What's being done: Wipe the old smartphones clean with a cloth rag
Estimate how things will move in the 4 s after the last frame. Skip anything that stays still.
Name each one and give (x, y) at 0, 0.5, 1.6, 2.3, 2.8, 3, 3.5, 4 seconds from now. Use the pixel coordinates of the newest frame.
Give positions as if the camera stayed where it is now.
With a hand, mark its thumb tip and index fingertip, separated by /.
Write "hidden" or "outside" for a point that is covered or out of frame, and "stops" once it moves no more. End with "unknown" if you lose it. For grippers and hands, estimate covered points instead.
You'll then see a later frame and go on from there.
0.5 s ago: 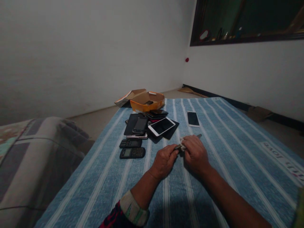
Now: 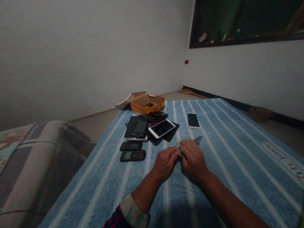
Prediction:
small white cloth rag: (179, 149) (187, 144) (184, 148) (191, 144) (181, 149) (180, 149) (178, 150) (186, 145)
right hand: (182, 151)/(176, 151) (191, 146)/(185, 146) (188, 147)/(182, 148) (194, 143)/(189, 144) (184, 147)/(178, 149) (184, 148)/(177, 149) (182, 149)/(175, 150) (189, 146)/(183, 144)

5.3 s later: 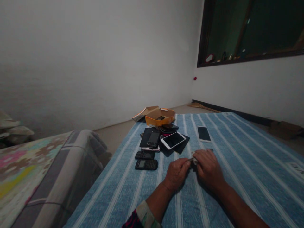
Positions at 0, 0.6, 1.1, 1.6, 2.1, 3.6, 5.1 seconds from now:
small white cloth rag: (195, 160) (195, 159) (192, 159) (190, 162) (202, 155) (200, 154) (201, 151)
left hand: (189, 162)/(192, 169) (189, 162)/(192, 170) (189, 161)/(192, 168) (189, 161)/(192, 168) (189, 161)/(190, 170) (189, 158)/(190, 166) (187, 157)/(188, 166)
right hand: (199, 161)/(192, 157) (200, 161)/(192, 157) (197, 162)/(190, 158) (194, 162)/(188, 159) (204, 156)/(197, 153) (205, 154)/(198, 152) (205, 153)/(197, 148)

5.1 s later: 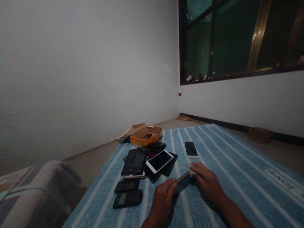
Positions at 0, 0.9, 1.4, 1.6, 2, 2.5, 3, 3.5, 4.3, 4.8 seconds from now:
gold smartphone with black screen: (186, 179) (186, 189) (187, 192) (188, 193) (186, 194) (186, 194) (187, 192) stops
small white cloth rag: (191, 171) (189, 174) (188, 180) (187, 181) (178, 190) (187, 183) (176, 196) (175, 197) (182, 190) (176, 194)
left hand: (176, 182)/(178, 193) (172, 180)/(175, 190) (170, 186)/(173, 193) (171, 186)/(174, 195) (184, 215)/(177, 192) (183, 218)/(177, 195) (181, 211)/(178, 197) (181, 211)/(178, 196) (183, 212)/(178, 197) (183, 212)/(177, 196)
right hand: (195, 173)/(187, 169) (195, 177)/(185, 172) (193, 183)/(185, 181) (192, 184)/(184, 182) (181, 193)/(174, 191) (193, 188)/(183, 181) (181, 201)/(172, 195) (182, 201)/(172, 194) (187, 199)/(179, 192) (180, 196)/(173, 192)

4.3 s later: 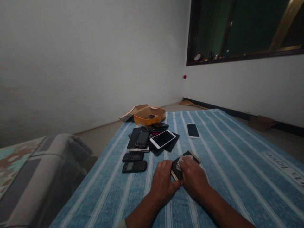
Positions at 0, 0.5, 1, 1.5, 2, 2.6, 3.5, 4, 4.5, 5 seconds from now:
small white cloth rag: (180, 163) (175, 166) (177, 165) (174, 167) (174, 167) (175, 165) (183, 159) (174, 170) stops
right hand: (184, 170)/(178, 164) (179, 167)/(172, 164) (180, 171)/(175, 163) (177, 171)/(172, 163) (176, 172)/(170, 163) (178, 168)/(174, 162) (184, 166)/(181, 161) (177, 173)/(172, 176) (175, 173)/(171, 174) (176, 176)/(171, 179)

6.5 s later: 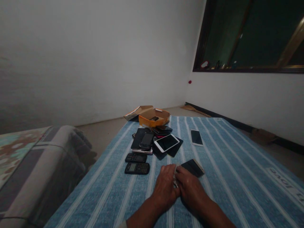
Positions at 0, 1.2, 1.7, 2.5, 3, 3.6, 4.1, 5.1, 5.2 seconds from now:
small white cloth rag: (176, 177) (173, 175) (173, 174) (175, 170) (176, 167) (189, 161) (184, 163) (187, 161) (187, 161)
left hand: (179, 185)/(180, 174) (175, 185)/(176, 163) (175, 184)/(176, 163) (175, 182)/(175, 164) stops
right hand: (178, 181)/(170, 181) (172, 179)/(166, 177) (171, 177)/(166, 175) (172, 176)/(165, 171) (182, 171)/(177, 172) (197, 166)/(189, 165) (190, 168)/(184, 169) (194, 166)/(187, 165) (195, 166)/(188, 165)

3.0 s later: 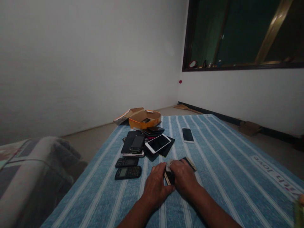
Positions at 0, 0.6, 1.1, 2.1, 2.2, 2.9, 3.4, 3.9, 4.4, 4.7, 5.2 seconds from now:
small white cloth rag: (169, 167) (181, 159) (177, 162) (179, 160) (180, 160) (165, 170) (176, 162) (177, 162) (174, 163) (173, 163) (181, 159)
right hand: (174, 171)/(169, 172) (189, 163)/(182, 163) (182, 167)/(177, 168) (186, 164)/(180, 164) (187, 164)/(181, 164) (164, 175)/(160, 172) (183, 164)/(177, 165) (181, 166)/(176, 166) (166, 173)/(160, 172) (178, 165)/(173, 165) (187, 163)/(182, 163)

